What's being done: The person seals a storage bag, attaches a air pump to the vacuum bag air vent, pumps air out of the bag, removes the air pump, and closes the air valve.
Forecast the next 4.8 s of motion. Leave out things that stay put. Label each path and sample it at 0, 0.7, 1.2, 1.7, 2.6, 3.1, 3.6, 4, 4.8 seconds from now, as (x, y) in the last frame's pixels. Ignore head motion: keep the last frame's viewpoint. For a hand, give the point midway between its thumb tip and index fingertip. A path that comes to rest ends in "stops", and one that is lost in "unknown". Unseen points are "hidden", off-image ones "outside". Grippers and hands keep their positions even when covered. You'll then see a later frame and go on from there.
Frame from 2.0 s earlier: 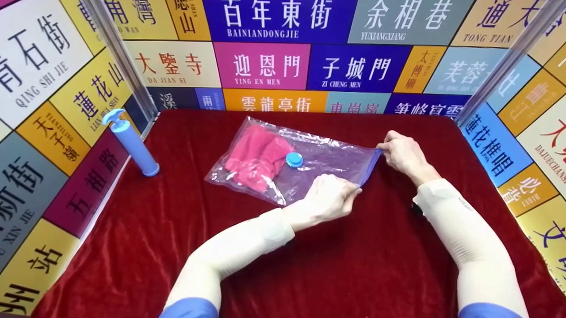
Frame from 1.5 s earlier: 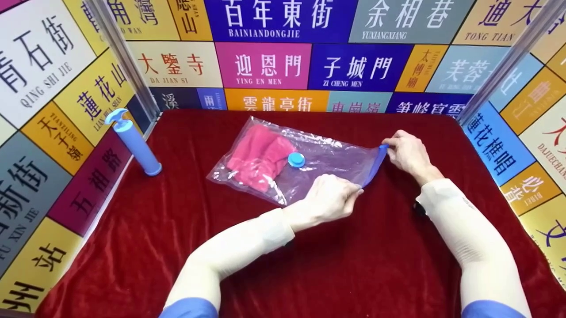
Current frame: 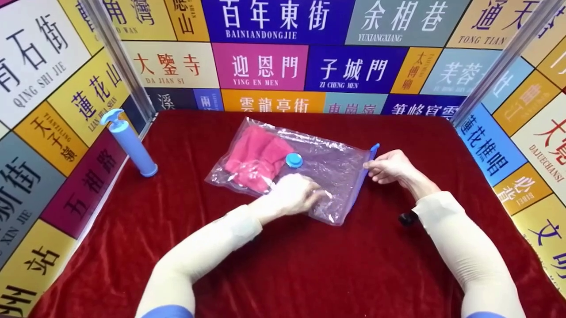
round blue valve cap: (294, 160) (294, 160) (294, 159) (288, 159) (283, 162) stops
left hand: (326, 189) (248, 156) (230, 160) (221, 166) (220, 167) (247, 154) (272, 152) (282, 159) (285, 165)
right hand: (370, 164) (369, 165) (368, 165) (368, 162) (370, 158) (355, 153) (339, 155) (328, 158) (301, 160)

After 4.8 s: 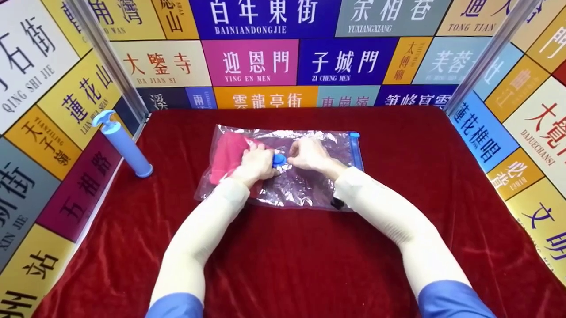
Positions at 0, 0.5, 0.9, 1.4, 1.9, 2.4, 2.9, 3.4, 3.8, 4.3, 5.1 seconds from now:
right hand: (296, 154) (285, 158) (286, 156) (287, 157) (284, 158) (283, 155) (285, 158) (283, 156) (283, 151) (284, 156) (282, 156)

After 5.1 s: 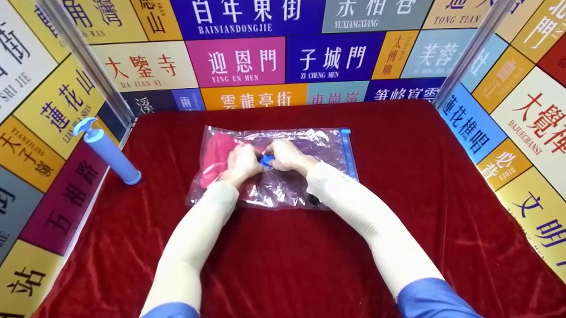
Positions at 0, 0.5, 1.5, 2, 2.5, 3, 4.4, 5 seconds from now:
round blue valve cap: (267, 159) (268, 157) (267, 158) (267, 157) (268, 158) (268, 157) (269, 154) (280, 149)
right hand: (273, 156) (273, 153) (272, 152) (275, 155) (272, 156) (271, 155) (275, 154) (284, 150)

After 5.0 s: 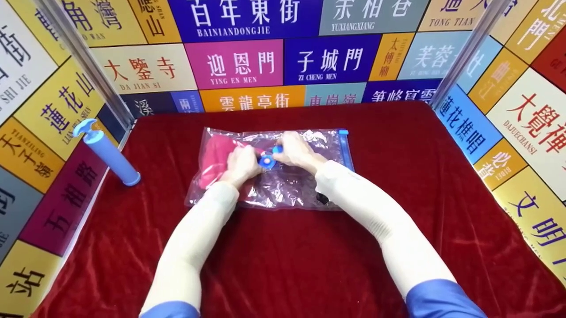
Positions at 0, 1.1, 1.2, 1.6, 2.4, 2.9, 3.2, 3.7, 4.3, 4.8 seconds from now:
round blue valve cap: (278, 150) (300, 149) (302, 149) (308, 147) (328, 147) (337, 147) (344, 146) (358, 147) (364, 149) (365, 150)
right hand: (282, 151) (307, 150) (306, 149) (315, 148) (332, 148) (339, 146) (346, 144) (361, 145) (369, 146) (370, 147)

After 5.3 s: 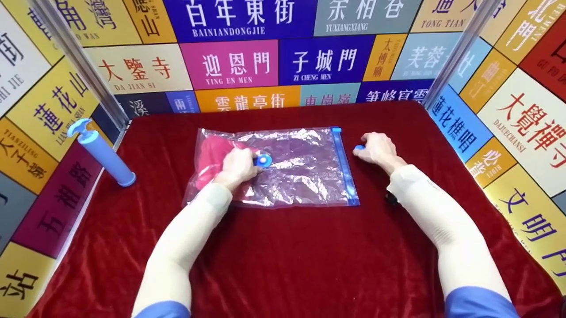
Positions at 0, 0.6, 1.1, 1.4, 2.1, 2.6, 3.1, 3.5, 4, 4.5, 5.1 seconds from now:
blue hand air pump: (104, 155) (104, 155) (104, 155) (104, 155) (104, 155) (104, 155) (104, 155) (104, 155) (105, 153) (105, 154) (116, 147)
left hand: (266, 160) (264, 159) (250, 152) (230, 142) (174, 135) (152, 139) (132, 144) (108, 147) (106, 143) (111, 145) (125, 138)
right hand: (364, 142) (349, 139) (323, 144) (310, 149) (295, 156) (295, 160) stops

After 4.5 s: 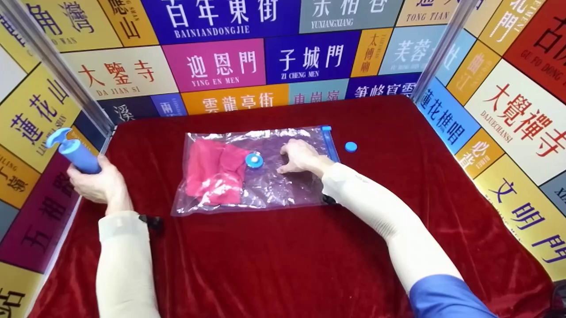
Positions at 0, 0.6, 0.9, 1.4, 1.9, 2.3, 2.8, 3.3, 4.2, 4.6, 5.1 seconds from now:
blue hand air pump: (88, 163) (100, 155) (108, 145) (129, 133) (160, 124) (186, 121) (208, 122) (233, 124) (254, 128) (258, 130) (257, 132)
left hand: (95, 154) (109, 146) (120, 138) (142, 125) (171, 117) (196, 116) (219, 117) (243, 119) (263, 121) (268, 123) (267, 126)

